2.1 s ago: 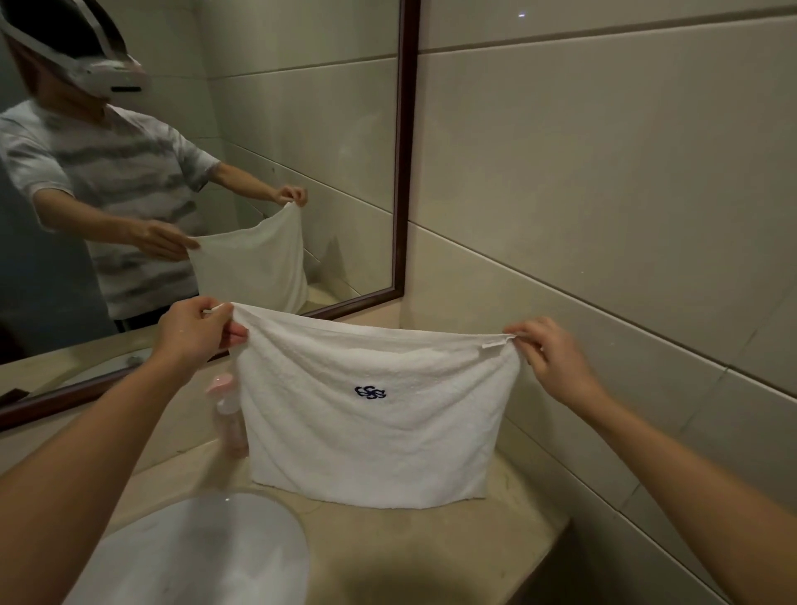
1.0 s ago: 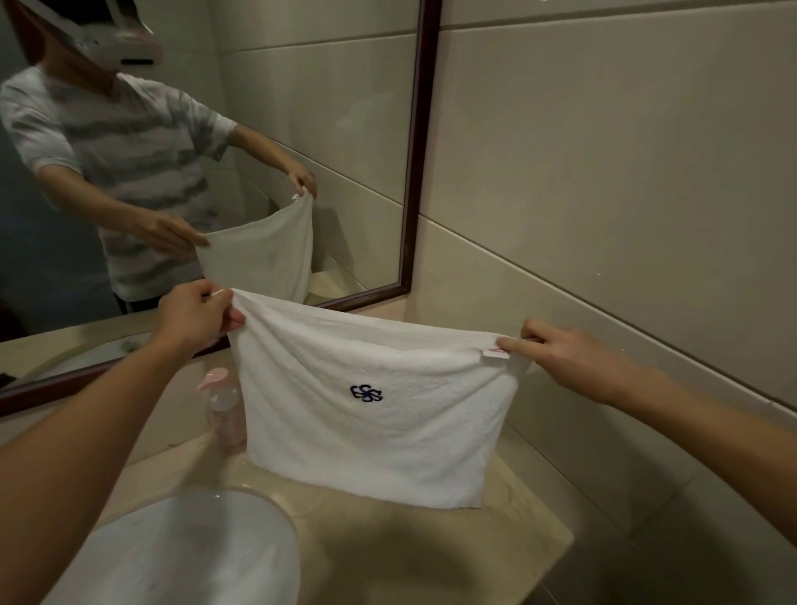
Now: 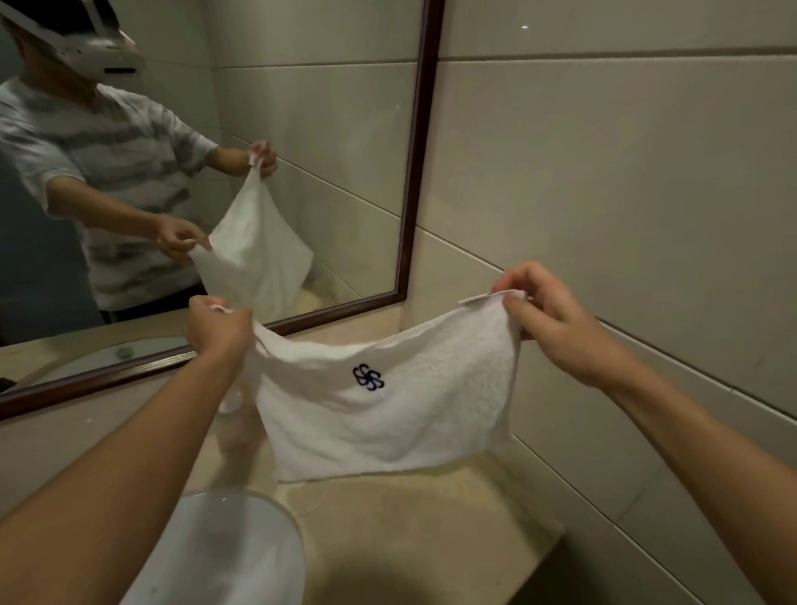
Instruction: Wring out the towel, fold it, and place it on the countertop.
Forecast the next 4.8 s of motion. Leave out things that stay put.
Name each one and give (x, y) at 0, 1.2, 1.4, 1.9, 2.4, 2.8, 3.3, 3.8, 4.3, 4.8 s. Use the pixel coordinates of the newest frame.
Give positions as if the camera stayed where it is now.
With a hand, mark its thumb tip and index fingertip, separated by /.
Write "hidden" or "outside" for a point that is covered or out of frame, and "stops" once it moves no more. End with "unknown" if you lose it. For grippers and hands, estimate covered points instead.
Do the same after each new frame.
white towel with dark blue flower logo: (384, 397) (387, 424) (382, 436) (391, 410) (410, 424) (417, 422) (403, 408) (406, 391) (410, 537) (394, 512)
left hand: (250, 304)/(228, 303) (408, 307)/(410, 252) (402, 322)/(396, 266) (382, 379)/(377, 380) (386, 403)/(378, 411) (367, 410)/(372, 412) (339, 339)/(354, 346) (358, 368)/(364, 349) (368, 521)/(354, 546) (348, 462)/(342, 487)
right hand: (500, 292)/(493, 295) (415, 303)/(407, 285) (405, 317)/(398, 305) (414, 318)/(404, 310) (444, 330)/(434, 329) (460, 332)/(451, 330) (493, 345)/(471, 331) (489, 327)/(474, 327) (487, 524)/(479, 530) (426, 473)/(433, 468)

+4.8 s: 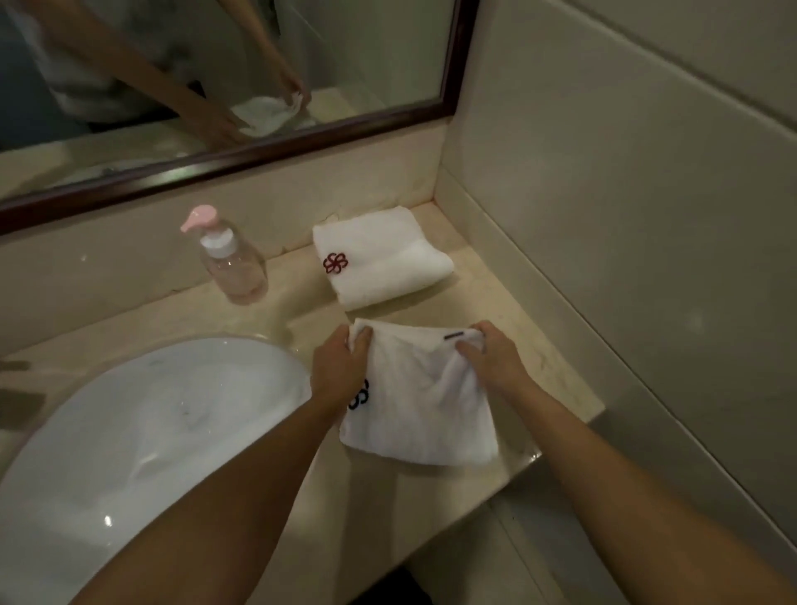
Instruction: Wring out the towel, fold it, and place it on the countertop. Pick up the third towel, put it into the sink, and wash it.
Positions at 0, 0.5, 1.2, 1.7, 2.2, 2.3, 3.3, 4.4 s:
white towel with dark blue flower logo: (417, 395) (418, 399) (408, 280) (374, 268) (375, 260) (376, 258) (396, 246) (396, 246)
left hand: (366, 326)/(359, 351) (384, 368)/(351, 354) (345, 254)/(330, 243) (341, 247)/(315, 247) (336, 247)/(322, 261) (326, 263)/(314, 272) outside outside
right hand: (457, 343)/(466, 336) (444, 384)/(484, 389) (428, 239)/(448, 223) (398, 223)/(415, 228) (403, 220)/(420, 212) (380, 235)/(388, 224) outside (108, 430)/(163, 409)

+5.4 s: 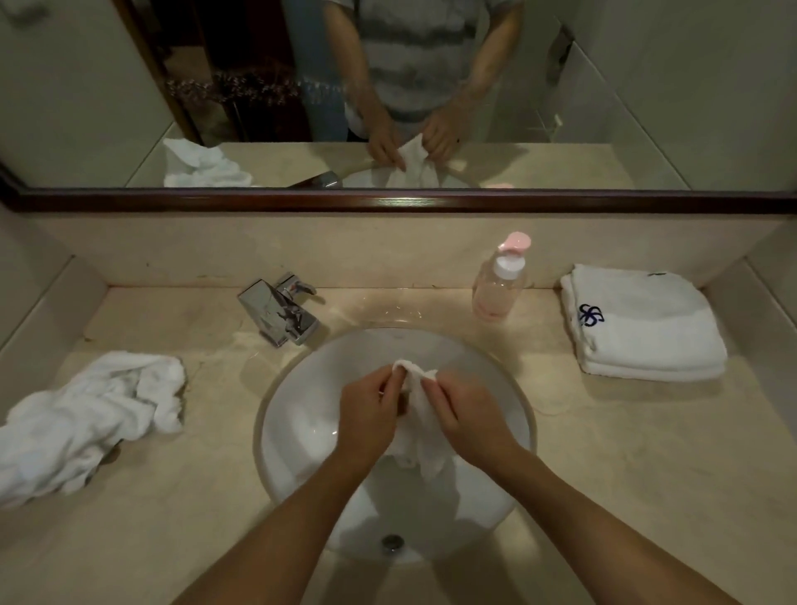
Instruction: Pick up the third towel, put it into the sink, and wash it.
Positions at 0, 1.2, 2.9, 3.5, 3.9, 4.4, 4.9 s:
crumpled white towel: (415, 422) (486, 296) (413, 412) (376, 458) (359, 424) (365, 449) (371, 475)
left hand: (400, 366)/(407, 393) (470, 243)/(512, 245) (367, 400)/(377, 382) (347, 420)/(382, 432) (366, 451)/(378, 451) unknown
right hand: (428, 374)/(434, 402) (512, 266)/(512, 239) (450, 436)/(448, 430) (402, 440)/(391, 450) (376, 435)/(372, 432) unknown

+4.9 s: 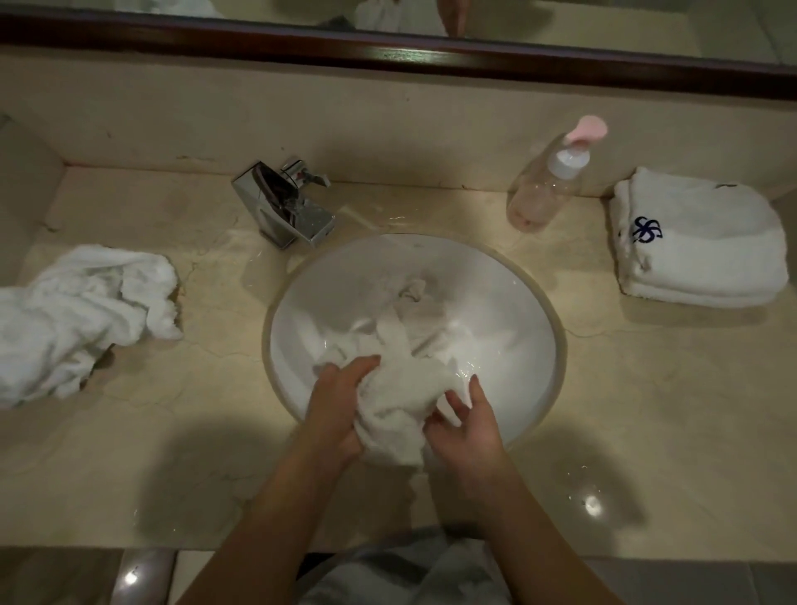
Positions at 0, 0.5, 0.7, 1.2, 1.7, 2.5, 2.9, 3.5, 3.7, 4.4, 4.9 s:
crumpled white towel: (398, 393) (412, 383) (402, 382) (401, 384) (399, 387) (379, 378) (392, 385) (398, 385) (389, 380) (385, 352) (386, 358)
left hand: (376, 358)/(384, 363) (409, 350)/(429, 365) (378, 340)/(398, 358) (380, 337)/(396, 353) (392, 342)/(407, 359) (373, 351)/(385, 369) (377, 344)/(396, 369) (395, 356)/(409, 373) (353, 368)/(354, 373) (385, 324)/(406, 344) (372, 319)/(393, 342)
right hand: (461, 367)/(432, 384) (420, 346)/(401, 364) (398, 369)/(380, 382) (406, 346)/(388, 354) (437, 340)/(417, 350) (382, 349)/(376, 363) (407, 337)/(397, 354) (420, 359)/(401, 362) (416, 391)/(392, 375) (403, 328)/(395, 354) (391, 319)/(383, 338)

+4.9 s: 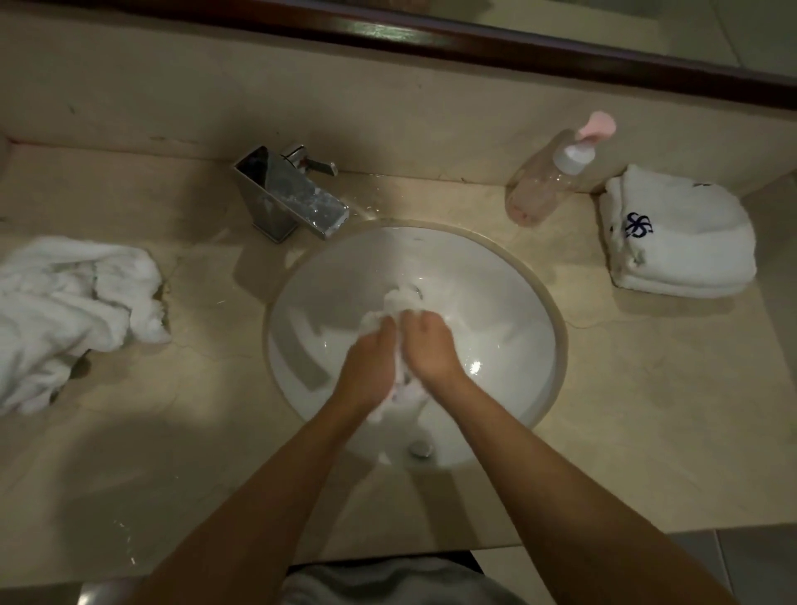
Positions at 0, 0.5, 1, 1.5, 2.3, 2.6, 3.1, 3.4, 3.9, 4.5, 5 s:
crumpled white towel: (398, 355) (393, 366) (399, 352) (377, 324) (383, 367) (389, 359) (401, 360) (376, 355) (384, 363) (386, 363) (368, 376)
left hand: (384, 316)/(402, 339) (376, 297)/(390, 311) (366, 346)/(374, 368) (376, 315)/(395, 328) (376, 296)/(382, 324) (373, 287)/(385, 318) (382, 294)/(397, 322) (340, 320)/(347, 329) (382, 293)/(398, 316) (384, 290)/(394, 312) (372, 316)/(390, 338)
right hand: (403, 315)/(394, 335) (405, 305)/(390, 325) (420, 348)/(405, 341) (368, 326)/(380, 351) (390, 302)/(375, 330) (399, 287)/(387, 311) (402, 283)/(391, 307) (406, 319)/(402, 339) (379, 293)/(376, 319) (402, 287)/(396, 302) (373, 311)/(366, 333)

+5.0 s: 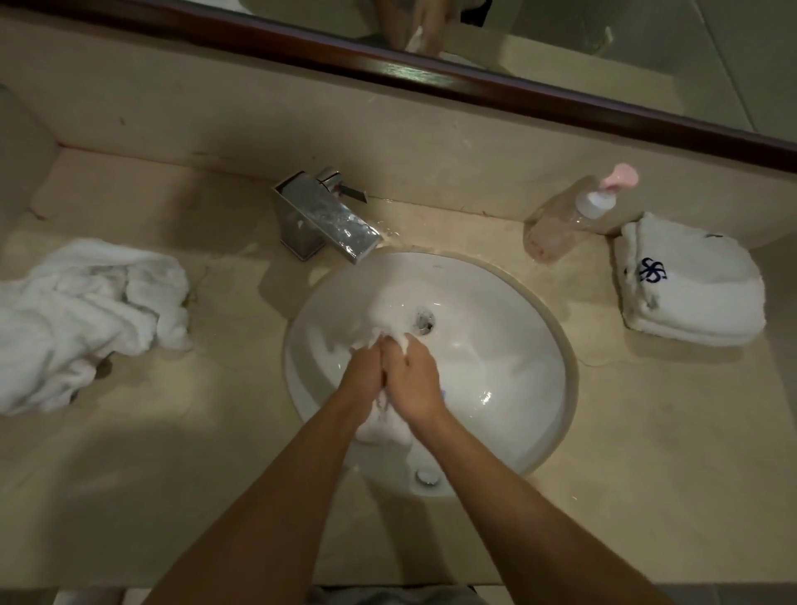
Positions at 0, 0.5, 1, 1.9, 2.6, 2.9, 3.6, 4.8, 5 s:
crumpled white towel: (382, 399) (409, 392) (396, 395) (414, 386) (387, 404) (387, 404) (398, 395) (385, 405) (391, 400)
left hand: (391, 339)/(406, 363) (367, 366)/(392, 374) (388, 336)/(405, 357) (415, 346)/(423, 370) (383, 325)/(389, 349) (379, 333)/(402, 367) (389, 324)/(395, 351) (382, 335)/(391, 346) (380, 326)/(382, 336)
right hand: (393, 335)/(383, 355) (470, 373)/(444, 360) (407, 336)/(402, 364) (439, 337)/(423, 351) (394, 355)/(385, 368) (386, 330)/(382, 348) (409, 323)/(401, 337) (390, 332)/(387, 346) (408, 339)/(391, 358)

